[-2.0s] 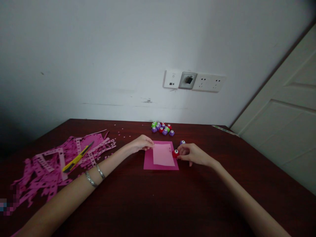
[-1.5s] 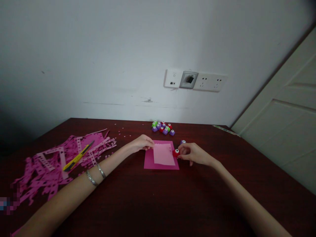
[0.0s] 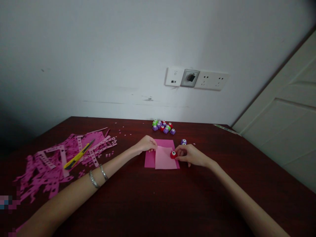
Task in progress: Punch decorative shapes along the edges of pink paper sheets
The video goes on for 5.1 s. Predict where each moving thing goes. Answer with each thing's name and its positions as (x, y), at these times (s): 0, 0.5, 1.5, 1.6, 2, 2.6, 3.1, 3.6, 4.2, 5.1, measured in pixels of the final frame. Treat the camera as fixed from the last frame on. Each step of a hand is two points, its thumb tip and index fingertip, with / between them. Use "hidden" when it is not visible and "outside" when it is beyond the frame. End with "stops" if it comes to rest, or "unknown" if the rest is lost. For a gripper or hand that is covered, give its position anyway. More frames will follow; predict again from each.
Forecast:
left hand: (157, 148)/(157, 149) (159, 151)/(157, 147) (168, 145)/(164, 153) (167, 145)/(164, 154) (167, 148)/(164, 156) (178, 151)/(170, 158) (176, 157)/(170, 158) (177, 157)/(169, 158) (177, 156)/(169, 158) (166, 166)/(164, 155)
right hand: (175, 159)/(174, 155) (175, 159)/(173, 155) (173, 152)/(183, 162) (172, 152)/(183, 162) (172, 153)/(183, 162) (170, 154)/(182, 162) (173, 156)/(180, 160) (173, 156)/(180, 160) (171, 156)/(181, 161) (175, 160)/(173, 154)

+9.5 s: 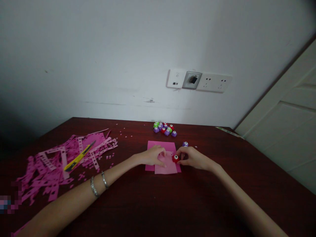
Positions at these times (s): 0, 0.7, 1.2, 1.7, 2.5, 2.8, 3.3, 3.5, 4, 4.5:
red craft punch: (175, 159) (175, 158) (175, 158) (176, 158) (185, 156) (186, 156) (186, 156) (192, 155) stops
left hand: (166, 168)/(164, 158) (167, 168)/(164, 158) (166, 168)/(164, 158) (166, 168)/(164, 158) (166, 168)/(164, 158) (166, 168)/(164, 158) (164, 166)/(164, 156) (164, 166)/(163, 156) (164, 166)/(163, 155) (164, 161)/(162, 153)
right hand: (179, 162)/(175, 158) (179, 162)/(175, 158) (179, 161)/(175, 158) (180, 161)/(177, 157) (188, 159)/(186, 157) (189, 159)/(188, 157) (190, 159)/(189, 157) (185, 153)/(189, 157) (175, 149)/(176, 154) (175, 150)/(174, 155)

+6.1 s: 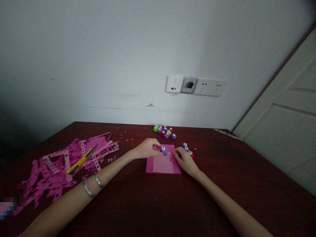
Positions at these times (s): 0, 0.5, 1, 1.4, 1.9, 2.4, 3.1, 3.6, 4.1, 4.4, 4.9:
purple craft punch: (164, 151) (169, 159) (180, 161) (179, 162) (179, 161) (178, 160) (177, 160) (177, 159) (175, 160) stops
left hand: (163, 155)/(162, 151) (168, 164)/(168, 160) (158, 154)/(158, 153) (158, 158)/(155, 152) (157, 153)/(157, 152) (156, 149)/(157, 149) (156, 148)/(156, 149) (156, 149)/(156, 149) (157, 150)/(157, 151) (158, 151)/(157, 152) (160, 154)/(158, 154)
right hand: (175, 152)/(174, 155) (173, 166)/(169, 159) (183, 167)/(181, 163) (182, 167)/(179, 163) (182, 165)/(179, 162) (181, 165)/(178, 160) (180, 165)/(177, 160) (180, 164)/(177, 160) (178, 164)/(174, 160) stops

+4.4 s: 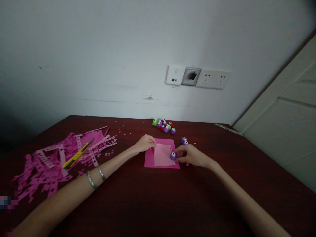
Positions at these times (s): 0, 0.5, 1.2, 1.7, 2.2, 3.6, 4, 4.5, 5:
light pink paper sheet: (164, 155) (163, 157) (164, 157) (164, 158) (164, 159) (162, 161) (159, 157) (158, 158) (160, 162)
purple craft punch: (173, 156) (174, 156) (174, 157) (173, 157) (174, 158) (175, 156) (186, 155) (187, 156) (188, 158)
left hand: (157, 145)/(156, 146) (159, 148)/(157, 149) (158, 149)/(156, 148) (168, 145)/(163, 152) (178, 157)/(169, 162) (164, 168)/(160, 153) (161, 165)/(160, 151) (160, 157)/(160, 148) (155, 126)/(153, 124)
right hand: (175, 160)/(173, 157) (175, 160)/(173, 157) (176, 162)/(173, 156) (174, 153)/(183, 166) (170, 155)/(181, 165) (176, 159)/(175, 157) (189, 159)/(188, 156) (188, 155)/(188, 153) (185, 152)/(186, 156)

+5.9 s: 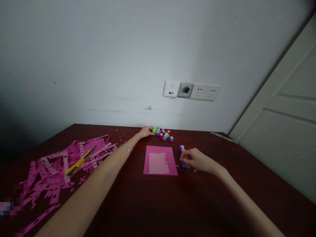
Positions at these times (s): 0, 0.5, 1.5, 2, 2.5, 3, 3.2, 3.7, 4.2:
green craft punch: (155, 131) (153, 131) (168, 161) (174, 164) stops
left hand: (155, 135)/(153, 133) (155, 134)/(152, 133) (171, 170)/(165, 162) (153, 157)/(151, 153) (152, 159)/(150, 153) (152, 159)/(151, 153) (152, 156)/(151, 156) (151, 152)/(151, 153) (151, 152)/(151, 153)
right hand: (181, 160)/(182, 163) (182, 161)/(182, 164) (171, 168)/(168, 162) (176, 168)/(174, 164) stops

